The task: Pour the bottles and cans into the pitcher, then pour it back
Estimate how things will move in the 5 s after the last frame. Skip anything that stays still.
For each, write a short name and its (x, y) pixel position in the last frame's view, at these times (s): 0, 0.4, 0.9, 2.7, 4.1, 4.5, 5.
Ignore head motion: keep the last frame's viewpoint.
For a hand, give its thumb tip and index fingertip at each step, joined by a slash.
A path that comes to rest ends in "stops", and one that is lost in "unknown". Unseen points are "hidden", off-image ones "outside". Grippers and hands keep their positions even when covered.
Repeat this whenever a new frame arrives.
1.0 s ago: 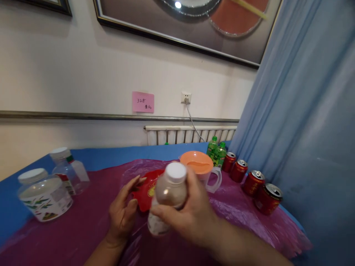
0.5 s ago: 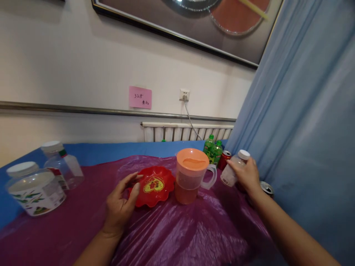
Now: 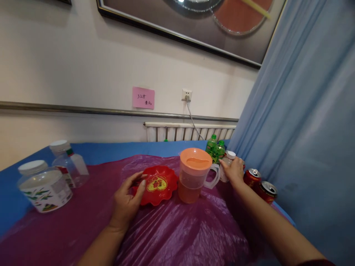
clear round bottle with white leaf label: (45, 188) (45, 188) (45, 188) (43, 194) (142, 185) stops
white screw cap: (32, 167) (32, 167) (32, 167) (34, 174) (159, 183) (160, 185) (159, 186)
left hand: (145, 181)/(142, 173) (144, 182)/(143, 173) (136, 181)/(135, 173) (67, 194)/(43, 202) (137, 192)/(133, 176) (135, 193)/(134, 177) (134, 196)/(136, 177)
right hand: (220, 159)/(232, 159) (227, 159)/(239, 156) outside/(122, 261) outside (157, 184)/(159, 181) (160, 188)/(160, 183) (162, 192)/(158, 181)

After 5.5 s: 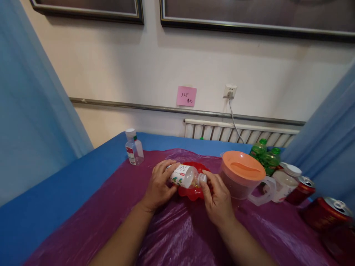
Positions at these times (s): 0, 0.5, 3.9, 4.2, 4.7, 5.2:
clear round bottle with white leaf label: (186, 176) (184, 175) (155, 158) (147, 150) (140, 140) (187, 155)
white screw cap: (202, 180) (202, 178) (159, 183) stops
left hand: (175, 182)/(180, 165) (175, 181)/(178, 164) (165, 168)/(155, 159) (159, 158)/(149, 154) (148, 143)/(143, 144) (194, 165)/(185, 156)

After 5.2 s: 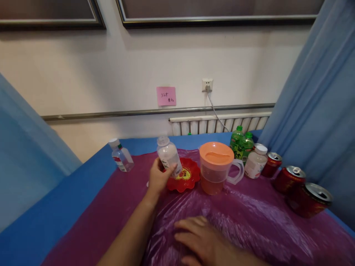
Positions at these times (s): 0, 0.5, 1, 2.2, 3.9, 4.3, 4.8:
clear round bottle with white leaf label: (169, 156) (176, 166) (178, 166) (180, 169) stops
clear pitcher with orange lid: (215, 168) (215, 168) (211, 167) (213, 160) hidden (211, 158) (213, 157)
left hand: (175, 164)/(167, 158) (179, 175)/(173, 164) (179, 176)/(172, 164) (182, 181)/(177, 166) stops
right hand: (186, 263)/(174, 239) (233, 168)/(233, 171) (229, 155)/(232, 165) (215, 141)/(224, 145) unknown

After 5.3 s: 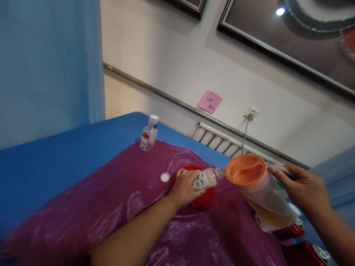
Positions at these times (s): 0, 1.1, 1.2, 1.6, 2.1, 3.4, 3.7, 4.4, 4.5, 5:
clear round bottle with white leaf label: (207, 179) (207, 179) (207, 179) (206, 179) (202, 173) (189, 152) (181, 146) (182, 150) (184, 152) (199, 166)
white screw cap: (165, 177) (165, 177) (165, 177) (165, 177) (165, 177) hidden hidden hidden hidden (228, 154)
clear pitcher with orange lid: (258, 188) (259, 189) (258, 189) (255, 190) (247, 192) (268, 196) stops
left hand: (204, 193)/(203, 174) (204, 193)/(204, 174) (204, 194)/(204, 174) (204, 193)/(204, 175) (202, 186)/(199, 170) (192, 163)/(181, 148) (185, 158)/(172, 142) (187, 161)/(176, 148) (188, 163)/(176, 149) (199, 176)/(196, 160)
right hand: (269, 168)/(276, 179) (269, 168)/(276, 179) (268, 168)/(275, 178) (268, 169)/(274, 178) (279, 187)/(277, 198) (255, 227)/(259, 220) (173, 185)/(171, 179) (176, 166)/(176, 162) (182, 169)/(181, 167) (231, 155)/(232, 157)

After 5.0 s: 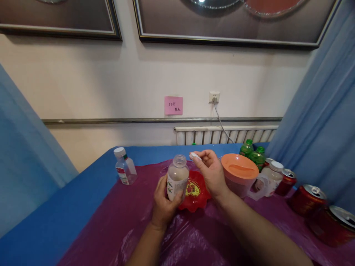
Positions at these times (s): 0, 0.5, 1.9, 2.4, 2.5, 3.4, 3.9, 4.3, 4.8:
clear round bottle with white leaf label: (177, 180) (192, 194) (196, 204) (195, 203) (195, 204) (196, 197) (191, 191) (195, 198) (202, 202)
white screw cap: (195, 157) (200, 170) (206, 177) (205, 175) (206, 175) (208, 176) (198, 167) (204, 175) (210, 179)
left hand: (180, 190)/(173, 174) (192, 206)/(191, 183) (194, 217)/(198, 190) (192, 217)/(200, 193) (192, 217)/(200, 193) (197, 211)/(193, 184) (192, 201)/(187, 180) (196, 212)/(193, 184) (202, 216)/(198, 186)
right hand: (193, 158)/(198, 158) (203, 175)/(199, 164) (210, 184)/(201, 170) (207, 180)/(202, 169) (208, 180)/(203, 169) (201, 178)/(208, 165) (206, 187)/(213, 170) (208, 173)/(206, 163) (198, 196)/(206, 172)

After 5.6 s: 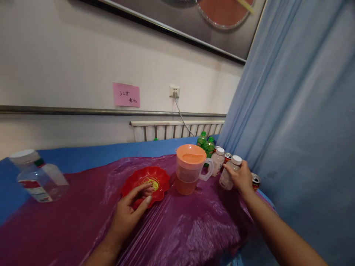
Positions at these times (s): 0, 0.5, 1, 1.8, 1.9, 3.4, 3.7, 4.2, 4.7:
clear square bottle with red and green label: (42, 178) (42, 178) (42, 178) (42, 178) (42, 178) (164, 241) (170, 238) (186, 219) (179, 209)
left hand: (150, 196)/(150, 186) (144, 196)/(144, 187) (100, 191)/(98, 184) (55, 242)/(44, 231) (58, 240)/(45, 229) (33, 229)/(25, 217) outside outside (185, 211)/(183, 194)
right hand: (225, 163)/(235, 160) (226, 166)/(239, 159) outside (80, 240)/(87, 210) (55, 212)/(78, 180) (166, 251)/(168, 226) (174, 245)/(174, 219) (184, 226)/(185, 203) (183, 221)/(182, 189)

